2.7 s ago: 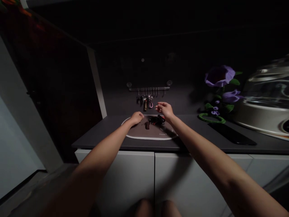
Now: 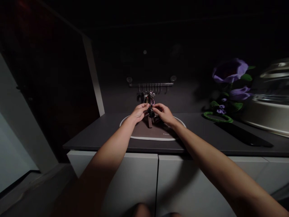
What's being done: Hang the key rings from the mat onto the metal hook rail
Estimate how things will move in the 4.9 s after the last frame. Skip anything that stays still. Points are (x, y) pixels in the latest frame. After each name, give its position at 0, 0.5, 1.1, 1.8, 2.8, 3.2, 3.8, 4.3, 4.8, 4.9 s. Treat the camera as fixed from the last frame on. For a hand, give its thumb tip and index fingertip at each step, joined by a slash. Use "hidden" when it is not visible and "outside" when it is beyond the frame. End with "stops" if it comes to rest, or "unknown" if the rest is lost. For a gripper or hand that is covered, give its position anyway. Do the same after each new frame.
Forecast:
key ring with brown strap: (150, 118) (151, 116) (156, 105) (155, 99) stops
key ring with small dark fob: (155, 119) (155, 119) (155, 119) (155, 119) (155, 119) (154, 119) (151, 119) (150, 117) (154, 114) (154, 114)
left hand: (151, 104)/(150, 105) (153, 104)/(152, 105) (150, 105)/(150, 106) (150, 107)/(149, 108) (152, 114)/(152, 114) (153, 120)/(150, 122) (146, 120)/(146, 122) (146, 112)/(146, 113) (144, 106)/(143, 106) (143, 105)/(142, 106)
right hand: (153, 109)/(152, 107) (155, 106)/(154, 107) (158, 93)/(159, 97) (157, 89)/(156, 92) (157, 97)/(158, 96) unknown

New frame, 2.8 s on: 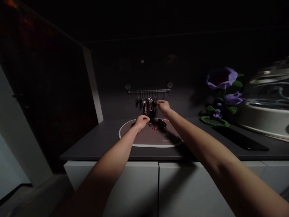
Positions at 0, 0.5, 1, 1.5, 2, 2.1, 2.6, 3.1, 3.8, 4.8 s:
key ring with small dark fob: (153, 125) (153, 125) (150, 125) (149, 123) (152, 121) (152, 121) (151, 121) (152, 121) (154, 118) hidden
left hand: (150, 120)/(150, 119) (152, 126)/(148, 128) (145, 126)/(145, 128) (145, 118)/(145, 119) (142, 112)/(141, 113) (141, 112)/(140, 112) (141, 110)/(141, 110) (141, 110)/(140, 111) (148, 118)/(147, 117) (153, 116)/(151, 118)

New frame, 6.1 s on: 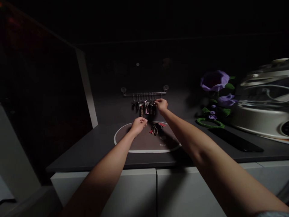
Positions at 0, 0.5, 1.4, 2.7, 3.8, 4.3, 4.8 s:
key ring with large black fob: (157, 129) (157, 129) (159, 128) (153, 127) (159, 127) (163, 122) (162, 114)
left hand: (148, 121)/(147, 122) (151, 124)/(149, 124) (155, 131)/(152, 132) (140, 110)/(145, 113) (143, 110)/(145, 112) (150, 119)/(151, 119) (151, 120)/(150, 119)
right hand: (155, 102)/(155, 101) (158, 106)/(157, 104) (165, 122)/(161, 121) (156, 121)/(155, 121) (160, 115)/(159, 115) (163, 109)/(163, 111) (161, 102)/(161, 105)

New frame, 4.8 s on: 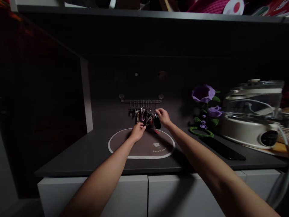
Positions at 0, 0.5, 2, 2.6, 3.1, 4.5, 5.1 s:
key ring with large black fob: (156, 121) (155, 114) (152, 116) stops
key ring with red tag: (156, 131) (156, 131) (156, 131) (154, 132) (152, 131) stops
left hand: (145, 127)/(144, 125) (143, 126)/(144, 127) (143, 128)/(144, 129) (145, 130)/(146, 131) (145, 131)/(146, 132) (146, 126)/(147, 126) (150, 126)/(150, 126)
right hand: (156, 110)/(155, 112) (154, 103)/(153, 105) (157, 112)/(156, 112) (154, 132)/(154, 131) (156, 130)/(155, 131) (150, 127)/(149, 128) (150, 126)/(152, 127)

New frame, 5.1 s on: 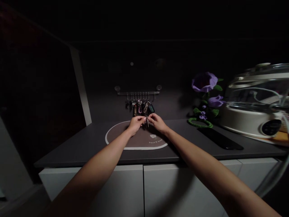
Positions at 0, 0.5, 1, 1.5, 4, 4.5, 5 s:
key ring with large black fob: (150, 108) (150, 108) (150, 108) (150, 108) (145, 108) (145, 100) (147, 112)
key ring with red tag: (147, 121) (155, 114) (157, 102) (156, 104) (149, 103) hidden hidden
key ring with pink carabiner: (140, 108) (140, 108) (140, 108) (140, 108) (137, 110) (138, 101) (138, 111)
key ring with black keys: (129, 105) (129, 105) (129, 105) (129, 105) (129, 105) (132, 98) (132, 106)
left hand: (147, 118)/(147, 118) (146, 122)/(146, 125) (146, 123)/(146, 127) (145, 123)/(145, 127) (131, 99)/(133, 99) (131, 93)/(135, 91) (131, 101)/(134, 100)
right hand: (147, 118)/(149, 119) (155, 109)/(156, 111) (157, 97)/(158, 99) (157, 99)/(157, 102) (147, 99)/(149, 101) (146, 92)/(147, 95) (145, 105)/(143, 109)

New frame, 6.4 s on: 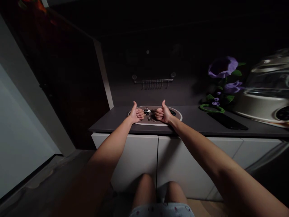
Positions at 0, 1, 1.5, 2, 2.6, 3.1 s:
left hand: (134, 101)/(136, 113) (143, 107)/(144, 108) (145, 110)/(146, 111) (143, 106)/(145, 107) (143, 103)/(143, 104) (143, 104)/(144, 103)
right hand: (164, 100)/(163, 112) (149, 104)/(148, 104) (149, 107)/(147, 107) (148, 107)/(147, 106) (144, 107)/(144, 107) (146, 104)/(146, 105)

